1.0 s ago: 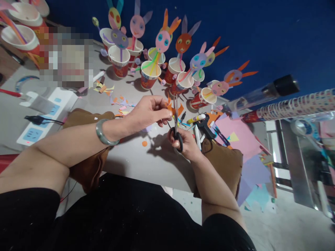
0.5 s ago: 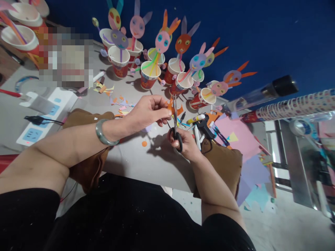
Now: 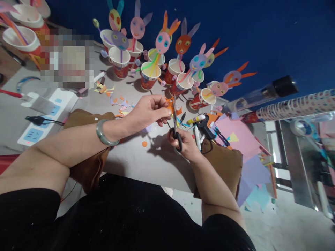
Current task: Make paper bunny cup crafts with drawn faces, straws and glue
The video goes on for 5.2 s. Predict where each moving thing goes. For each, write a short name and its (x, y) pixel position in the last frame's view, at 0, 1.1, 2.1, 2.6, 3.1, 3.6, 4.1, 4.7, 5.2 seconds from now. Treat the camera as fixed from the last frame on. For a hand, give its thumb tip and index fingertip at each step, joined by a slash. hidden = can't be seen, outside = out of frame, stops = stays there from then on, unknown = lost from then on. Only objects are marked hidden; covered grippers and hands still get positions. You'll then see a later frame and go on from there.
right hand: (170, 142)/(173, 142) (169, 142)/(172, 142) (169, 141)/(173, 142) (167, 141)/(173, 141) (167, 142)/(173, 142) (167, 140)/(174, 142) (166, 140)/(173, 142) (164, 139)/(172, 142) (177, 141)/(172, 142)

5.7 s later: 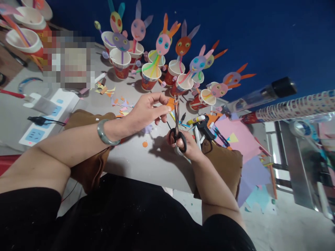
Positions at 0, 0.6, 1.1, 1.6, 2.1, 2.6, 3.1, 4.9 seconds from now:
black-handled scissors: (177, 129) (192, 148) (183, 132) (181, 133) (180, 133) (180, 133) (181, 134) (210, 141)
small orange paper piece: (171, 104) (171, 104) (173, 113) (173, 117) (172, 119) (173, 118) (173, 116) (175, 115)
left hand: (171, 109)/(166, 108) (171, 110)/(165, 108) (171, 118)/(168, 117) (169, 122)/(171, 120) (170, 123)/(170, 121) (169, 122)/(171, 120) (169, 119)/(169, 117) (175, 118)/(174, 118)
right hand: (177, 142)/(173, 144) (190, 161)/(198, 154) (181, 148)/(183, 142) (181, 151)/(181, 145) (180, 150)/(180, 146) (180, 149)/(182, 146) (180, 149)/(182, 146) (232, 169)/(195, 158)

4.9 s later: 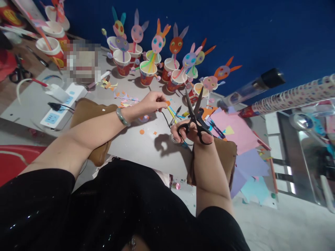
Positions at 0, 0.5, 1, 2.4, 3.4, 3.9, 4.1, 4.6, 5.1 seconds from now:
black-handled scissors: (194, 121) (191, 115) (171, 124) (172, 107) (183, 107) (188, 106) (178, 109) (169, 112) (169, 112)
small orange paper piece: (167, 103) (163, 101) (147, 63) (153, 71) (169, 112) (169, 106) (167, 98) stops
left hand: (168, 106)/(166, 105) (164, 105)/(160, 102) (147, 67)/(142, 66) (154, 76)/(149, 76) (170, 115)/(167, 114) (169, 108)/(166, 109) (168, 101)/(164, 103) (166, 101)/(163, 102) (165, 101)/(162, 102)
right hand: (208, 140)/(184, 139) (188, 133)/(183, 133) (163, 129)/(176, 129) (163, 112)/(167, 118) (170, 112)/(176, 117) (176, 108)/(178, 117) (171, 117)/(169, 118) (163, 121)/(164, 125) (163, 120)/(164, 125)

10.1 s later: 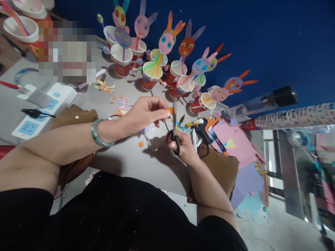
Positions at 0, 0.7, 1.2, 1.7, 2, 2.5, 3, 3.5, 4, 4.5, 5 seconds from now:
left hand: (170, 114)/(167, 115) (171, 114)/(167, 115) (174, 105)/(168, 113) (169, 115)/(165, 117) (169, 114)/(166, 116) (169, 114)/(166, 116) (168, 115)/(165, 117) (169, 114)/(165, 115) (168, 115)/(165, 117) (168, 112)/(165, 113) (171, 111)/(166, 114)

